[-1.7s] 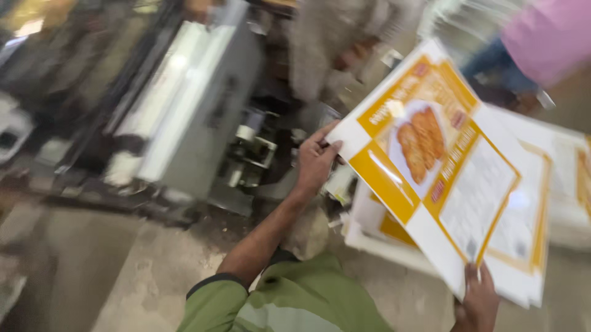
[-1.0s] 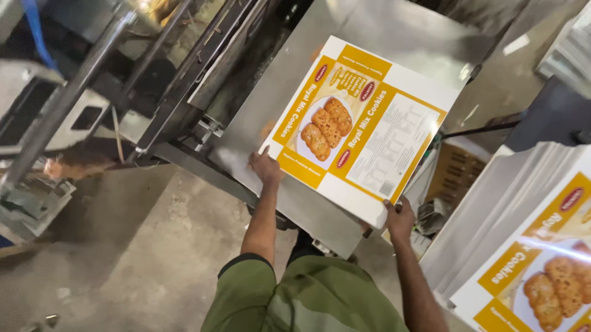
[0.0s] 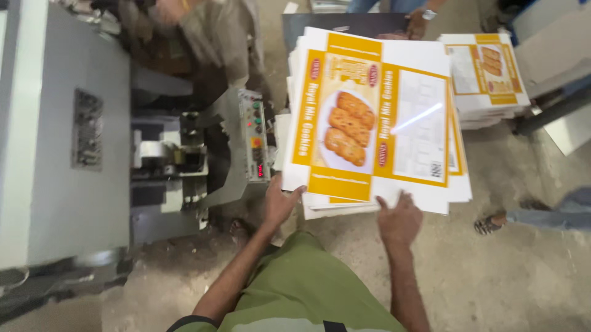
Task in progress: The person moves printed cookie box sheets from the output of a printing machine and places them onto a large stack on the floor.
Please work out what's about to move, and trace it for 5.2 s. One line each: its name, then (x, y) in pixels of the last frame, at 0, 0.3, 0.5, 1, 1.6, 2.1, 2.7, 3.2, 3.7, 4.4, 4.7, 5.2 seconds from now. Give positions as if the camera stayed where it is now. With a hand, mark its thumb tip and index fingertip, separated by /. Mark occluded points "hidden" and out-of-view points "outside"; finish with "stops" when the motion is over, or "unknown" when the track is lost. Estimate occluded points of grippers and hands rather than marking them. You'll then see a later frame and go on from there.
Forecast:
printed cookie box sheet: (371, 118) (383, 131) (355, 131) (171, 120) (81, 124) hidden hidden hidden hidden hidden hidden hidden
printed cookie box sheet: (456, 148) (456, 148) (456, 148) (456, 148) (456, 148) (368, 121) (344, 126) (149, 117) (102, 128) hidden hidden hidden
printed cookie box sheet: hidden hidden hidden hidden hidden hidden (404, 118) (404, 118) (404, 118) (368, 118) (344, 129) (167, 103)
left hand: (301, 185)/(286, 168) (308, 177)/(303, 160) (251, 158)/(238, 134) (111, 194)/(102, 185) outside (278, 185)/(267, 172) (241, 160)/(227, 135) (101, 196)/(92, 186) (40, 200)/(29, 196) (292, 185)/(279, 166) (253, 153)/(246, 132) (107, 188)/(97, 173)
right hand: (382, 201)/(408, 195) (429, 207)/(451, 200) (411, 199)/(413, 188) (230, 152)/(241, 137) (152, 208)/(147, 189) (385, 203)/(412, 193) (403, 195)/(406, 183) (226, 154)/(237, 138) (170, 171)/(173, 154) (366, 200)/(387, 193) (403, 202)/(419, 196) (240, 145)/(247, 126)

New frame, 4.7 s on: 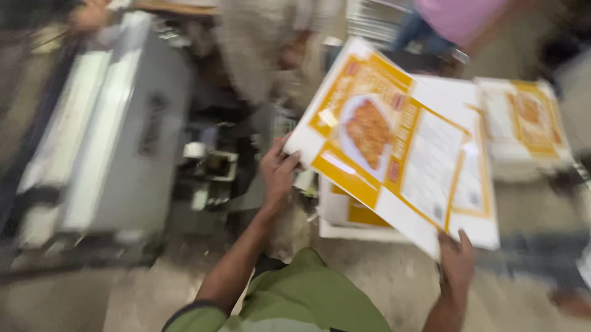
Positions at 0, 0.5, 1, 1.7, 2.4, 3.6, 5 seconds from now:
printed cookie box sheet: (388, 148) (230, 104) (188, 120) hidden hidden hidden hidden
printed cookie box sheet: (473, 180) (473, 180) (473, 180) (408, 145) (353, 139) hidden hidden
printed cookie box sheet: hidden hidden hidden hidden (463, 181) (371, 137) (215, 115)
left hand: (299, 154)/(296, 134) (164, 170)/(159, 156) (122, 180)/(118, 174) (300, 192)/(292, 179) (251, 151)/(248, 133) (106, 147)/(94, 136) (156, 179)/(151, 169)
right hand: (441, 234)/(459, 232) (285, 150)/(295, 134) (224, 164)/(234, 159) (391, 224)/(418, 222) (417, 211)/(420, 199) (321, 182)/(342, 163) (267, 156)/(279, 143)

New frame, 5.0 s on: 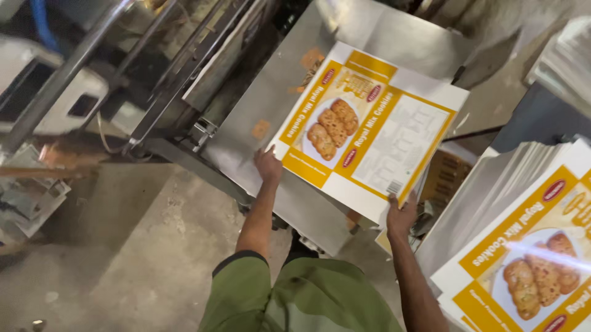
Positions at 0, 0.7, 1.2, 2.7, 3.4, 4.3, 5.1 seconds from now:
printed cookie box sheet: (536, 267) (536, 267) (565, 273) (296, 84) hidden hidden hidden
printed cookie box sheet: hidden hidden hidden (475, 159) outside (581, 235) outside
left hand: (273, 154)/(273, 143) (221, 109)/(226, 102) (443, 267)/(444, 244) (213, 101)/(213, 103) (466, 267)/(463, 238) (419, 236)/(416, 212) (458, 221)/(458, 211)
right hand: (391, 195)/(408, 188) (426, 235)/(448, 224) outside (344, 187)/(340, 152) (511, 326)/outside (482, 282)/(517, 291) (436, 328)/(434, 300)

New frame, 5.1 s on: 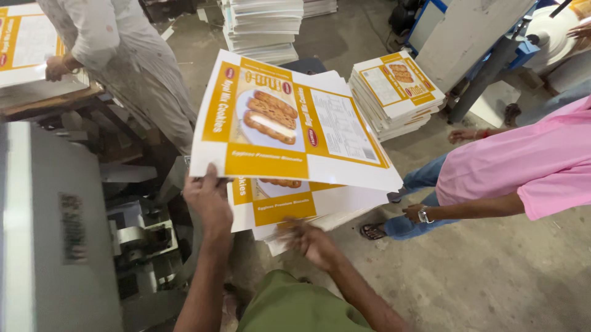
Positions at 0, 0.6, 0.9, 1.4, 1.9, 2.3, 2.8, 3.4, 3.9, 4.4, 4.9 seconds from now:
printed cookie box sheet: (294, 122) (311, 151) (239, 140) (98, 191) (45, 197) hidden hidden hidden hidden hidden hidden
printed cookie box sheet: hidden hidden (351, 138) (351, 138) (351, 138) (337, 132) (301, 139) (192, 153) (153, 192) hidden hidden
printed cookie box sheet: hidden hidden hidden hidden hidden hidden (364, 137) (364, 137) (364, 137) (285, 122) (314, 119)
left hand: (212, 169)/(209, 164) (235, 213)/(233, 209) (166, 198)/(147, 188) (90, 280)/(79, 276) (0, 316)/outside (132, 217)/(125, 211) (237, 176)/(230, 166) (89, 255)/(79, 245) (32, 292)/(26, 290) (14, 238)/(15, 229) (269, 187)/(252, 171)
right hand: (300, 232)/(287, 220) (390, 198)/(387, 191) (340, 175)/(339, 168) (196, 200)/(202, 185) (138, 212)/(138, 200) (325, 161)/(341, 143) (368, 176)/(389, 157) (209, 177)/(210, 161) (137, 210)/(143, 202) (308, 159)/(324, 144) (357, 174)/(370, 166)

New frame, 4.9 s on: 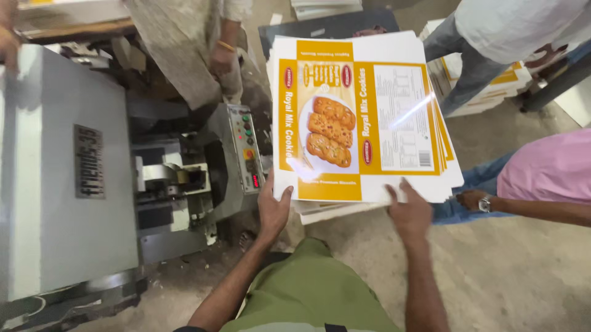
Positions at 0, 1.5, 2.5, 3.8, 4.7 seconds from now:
printed cookie box sheet: hidden (178, 98) (261, 122) hidden hidden
printed cookie box sheet: hidden hidden (384, 130) (322, 126) (247, 104)
left hand: (291, 188)/(277, 167) outside (166, 158)/(157, 137) (66, 193)/(64, 190) (144, 167)/(125, 149)
right hand: (390, 191)/(408, 184) (124, 197)/(120, 180) (362, 180)/(366, 168) (321, 176)/(349, 160) (340, 155)/(347, 144)

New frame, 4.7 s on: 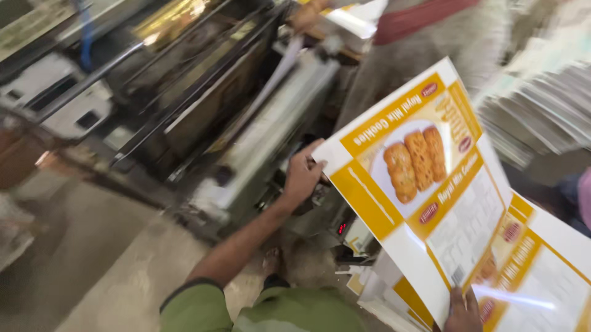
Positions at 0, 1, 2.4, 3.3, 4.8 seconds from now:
printed cookie box sheet: (425, 184) (266, 110) hidden hidden hidden
printed cookie box sheet: (526, 281) (526, 281) (347, 134) hidden hidden
printed cookie box sheet: hidden hidden (452, 202) (452, 202) (296, 99)
left hand: (323, 165)/(321, 145) (207, 117)/(207, 123) (251, 140)/(254, 129) (209, 94)/(212, 89) (228, 132)/(229, 123)
right hand: (460, 282)/(469, 279) (322, 174)/(331, 163) (369, 187)/(379, 181) (379, 206)/(398, 200) (327, 151)/(340, 145)

